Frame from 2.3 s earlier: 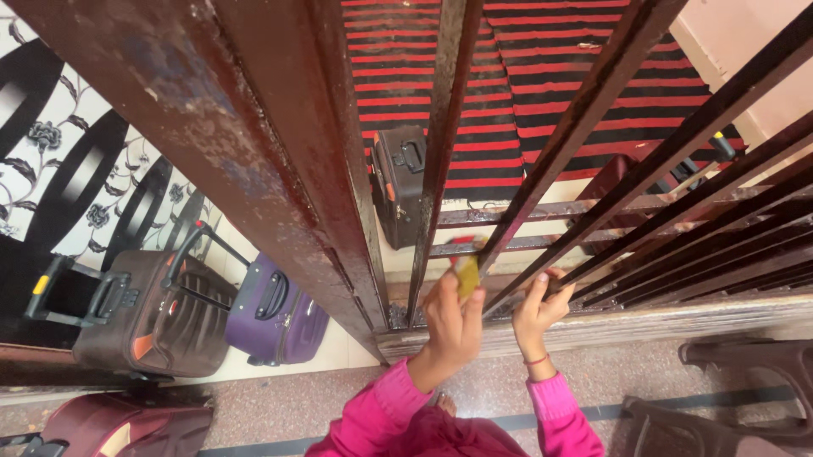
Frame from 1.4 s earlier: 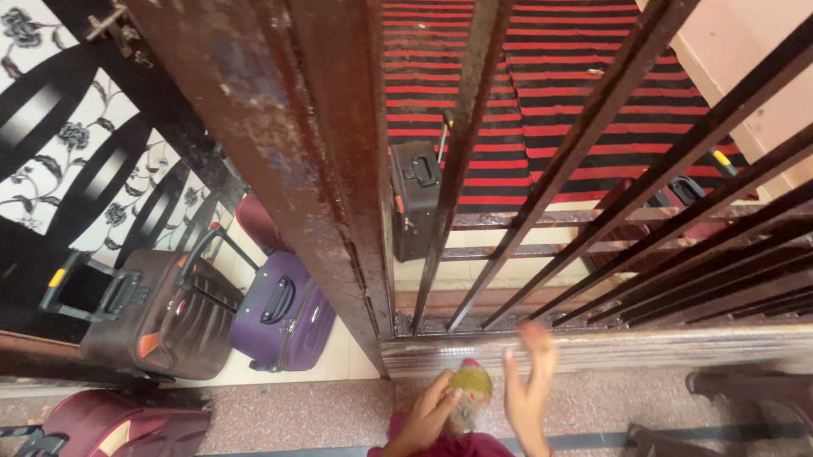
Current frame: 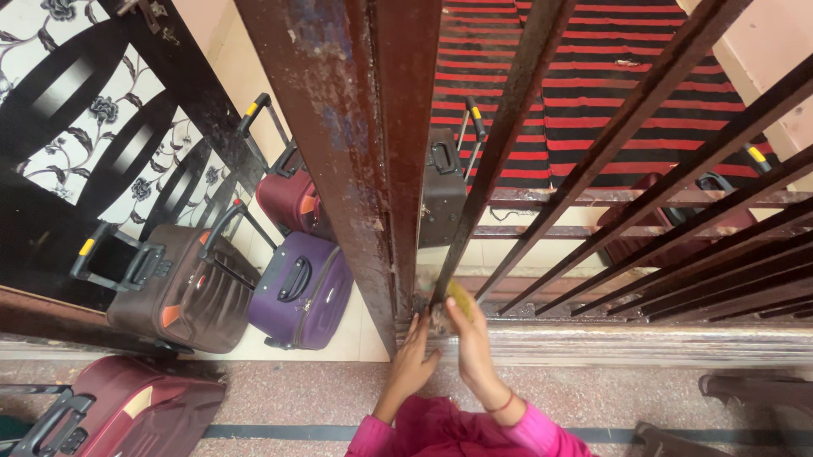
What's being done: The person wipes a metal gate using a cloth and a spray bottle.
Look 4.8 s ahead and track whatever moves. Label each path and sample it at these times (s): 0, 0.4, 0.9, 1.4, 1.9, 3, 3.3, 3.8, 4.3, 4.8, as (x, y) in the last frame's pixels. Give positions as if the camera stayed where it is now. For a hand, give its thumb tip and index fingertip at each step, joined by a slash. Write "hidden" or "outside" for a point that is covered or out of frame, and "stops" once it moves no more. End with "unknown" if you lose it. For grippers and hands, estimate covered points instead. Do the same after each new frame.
multicolored cleaning cloth: (451, 302) (453, 272) (443, 311) (444, 259) (434, 370) (411, 290) (421, 307) (402, 327) (430, 286) (414, 320)
left hand: (440, 349)/(425, 311) (433, 345)/(420, 307) (430, 350)/(421, 306) (425, 351)/(417, 307) (415, 354)/(429, 357) (436, 287)/(422, 260) (436, 296)/(419, 271) (414, 319)/(423, 324) (442, 275)/(430, 255) (428, 320)/(422, 310)
right hand: (451, 299)/(448, 281) (457, 289)/(471, 245) (443, 308)/(441, 280) (449, 291)/(464, 253) (442, 361)/(431, 341) (561, 273)/(563, 268) (559, 275)/(562, 271) (559, 276)/(563, 272) (564, 278)/(568, 275) (566, 279)/(569, 276)

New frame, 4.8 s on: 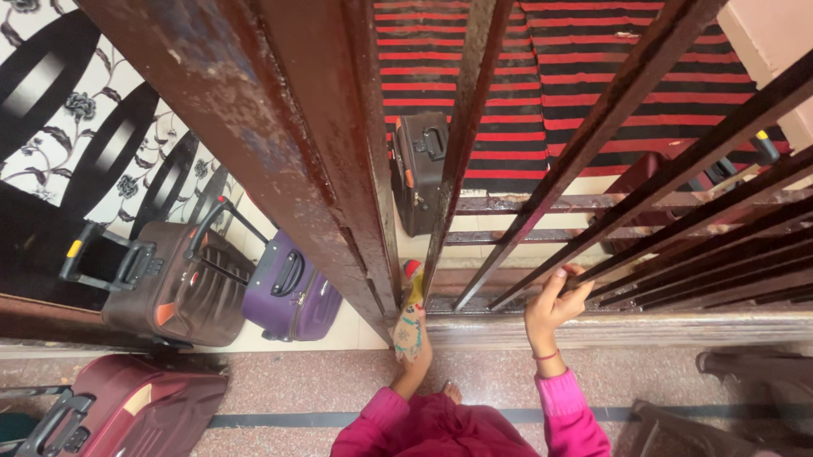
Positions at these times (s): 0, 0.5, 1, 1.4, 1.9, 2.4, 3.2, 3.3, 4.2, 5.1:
multicolored cleaning cloth: (410, 311) (402, 329) (442, 367) (452, 351) (409, 296) (415, 298) (416, 319) (416, 323) (418, 337) (411, 311)
left hand: (424, 311)/(418, 300) (411, 328)/(414, 325) (443, 361)/(449, 359) (412, 339)/(413, 328) (380, 346)/(384, 337) (376, 336)/(357, 316) (389, 317)/(353, 289) stops
right hand: (562, 270)/(566, 266) (561, 269)/(565, 266) (482, 349)/(497, 323) (457, 361)/(459, 352) (411, 329)/(406, 307) (407, 327)/(409, 298) (417, 335)/(419, 305) (409, 330)/(411, 314) (415, 362)/(418, 346) (406, 320)/(416, 304)

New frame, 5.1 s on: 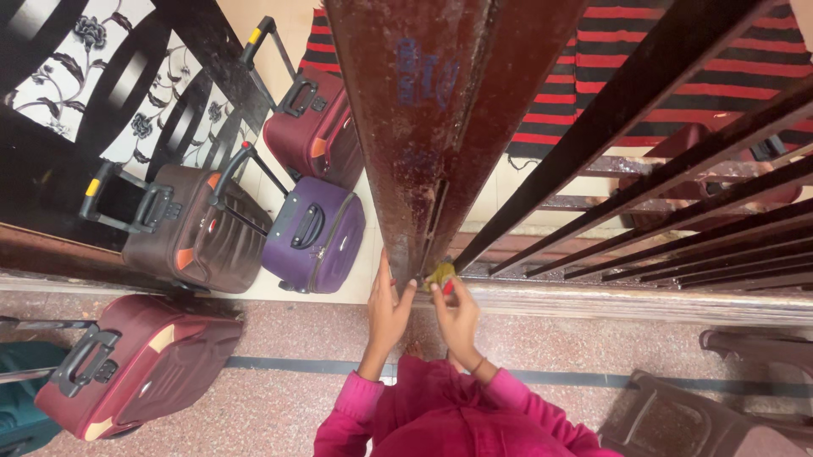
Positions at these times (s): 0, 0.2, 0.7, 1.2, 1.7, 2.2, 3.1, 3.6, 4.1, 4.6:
multicolored cleaning cloth: (441, 278) (441, 272) (466, 232) (448, 260) (475, 195) (431, 266) (406, 258) (388, 244) (416, 237) (436, 234)
left hand: (413, 281)/(381, 249) (412, 283)/(379, 250) (412, 282)/(380, 249) (413, 284)/(382, 250) (413, 281)/(381, 244) (412, 286)/(385, 245) (413, 306)/(393, 250) (401, 307)/(388, 259) (385, 309)/(384, 257) (389, 303)/(388, 257)
right hand: (435, 287)/(446, 271) (434, 288)/(443, 270) (458, 263)/(463, 237) (442, 280)/(447, 276) (450, 230)/(457, 225) (437, 280)/(425, 267) (409, 272)/(398, 258) (389, 251)/(378, 238) (418, 239)/(411, 234) (422, 247)/(428, 242)

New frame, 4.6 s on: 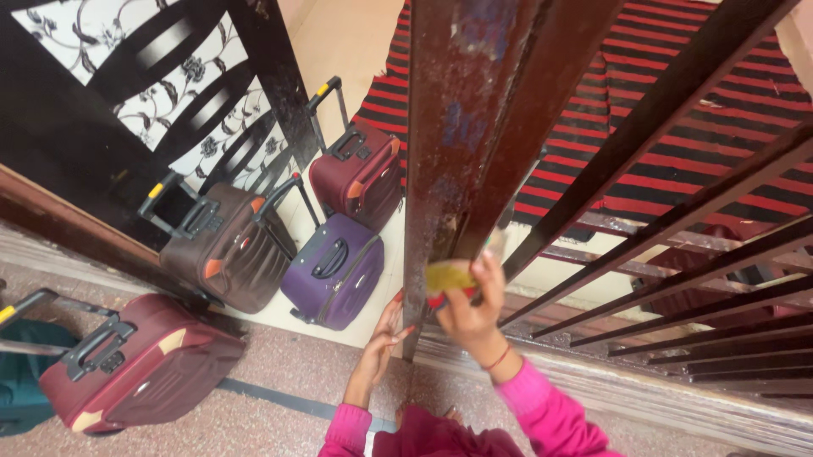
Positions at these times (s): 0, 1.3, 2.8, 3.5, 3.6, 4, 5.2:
multicolored cleaning cloth: (455, 275) (514, 379) outside (547, 444) (544, 444) outside outside
clear spray bottle with white and green trigger: hidden hidden outside (517, 386) (517, 389) (515, 415) (581, 419)
left hand: (393, 339)/(400, 295) (461, 372)/(457, 354) (539, 400)/(532, 396) (549, 391)/(513, 321) (545, 391)/(509, 321) (543, 441)/(547, 376) (613, 420)/(637, 394)
right hand: (440, 287)/(448, 281) (505, 380)/(516, 368) outside (530, 420)/(572, 398) (520, 425)/(567, 402) (663, 451)/(666, 437) (729, 350)/(741, 327)

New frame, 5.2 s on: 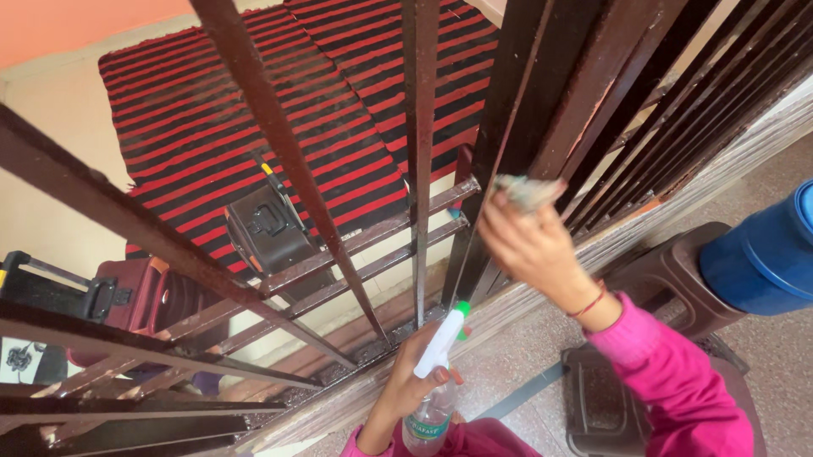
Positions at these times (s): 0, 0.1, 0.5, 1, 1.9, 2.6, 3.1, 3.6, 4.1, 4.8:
multicolored cleaning cloth: (525, 194) (489, 235) (551, 161) (488, 276) (488, 274) (492, 321) (564, 213) (530, 233) (506, 234) (460, 275)
clear spray bottle with white and green trigger: (434, 385) (434, 384) (432, 394) (431, 386) (438, 391) (450, 387) (461, 405) (446, 393) (440, 355) (424, 394)
left hand: (444, 371)/(462, 320) (444, 372)/(461, 323) (443, 389)/(454, 342) (462, 387)/(449, 333) (468, 383)/(452, 353) (474, 398)/(459, 348) (482, 425)/(468, 375) (477, 403)/(464, 349) (468, 357)/(463, 309) (450, 396)/(429, 349)
right hand: (491, 233)/(481, 215) (488, 264)/(470, 251) (502, 213)/(495, 181) (484, 296)/(460, 286) (471, 280)/(466, 265) (502, 333)/(500, 323) (560, 239)/(568, 220) (500, 256)/(517, 243) (490, 265)/(499, 249) (447, 297)/(455, 286)

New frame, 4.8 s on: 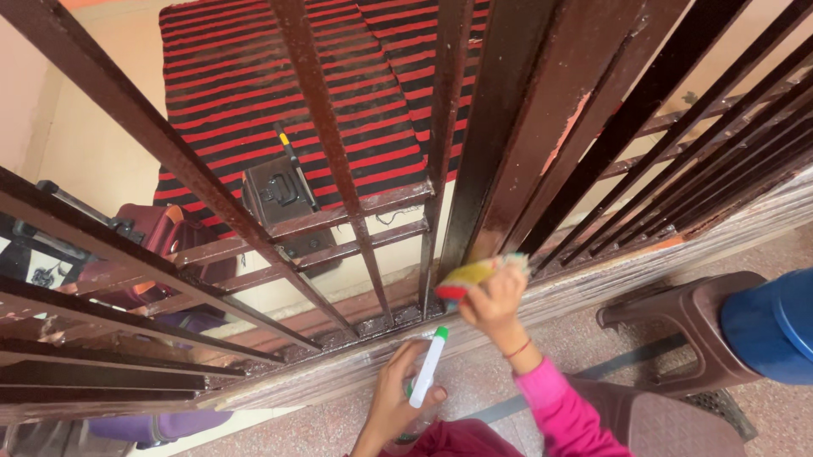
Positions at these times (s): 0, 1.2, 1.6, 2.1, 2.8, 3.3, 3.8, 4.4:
multicolored cleaning cloth: (476, 275) (504, 243) (586, 145) (503, 268) (490, 280) (523, 229) (491, 291) (568, 221)
clear spray bottle with white and green trigger: (420, 385) (423, 394) (469, 329) (439, 389) (414, 389) (416, 398) (409, 397) (425, 406)
left hand: (446, 392)/(433, 342) (453, 398)/(438, 348) (501, 340)/(488, 290) (469, 396)/(456, 347) (442, 395)/(429, 352) (444, 407)/(430, 363) (433, 405)/(424, 363) (446, 419)/(438, 372)
right hand: (460, 295)/(470, 285) (493, 257)/(505, 236) (564, 161)/(573, 139) (496, 277)/(501, 267) (477, 296)/(489, 288) (512, 240)/(525, 235) (484, 300)/(487, 292) (541, 234)/(556, 227)

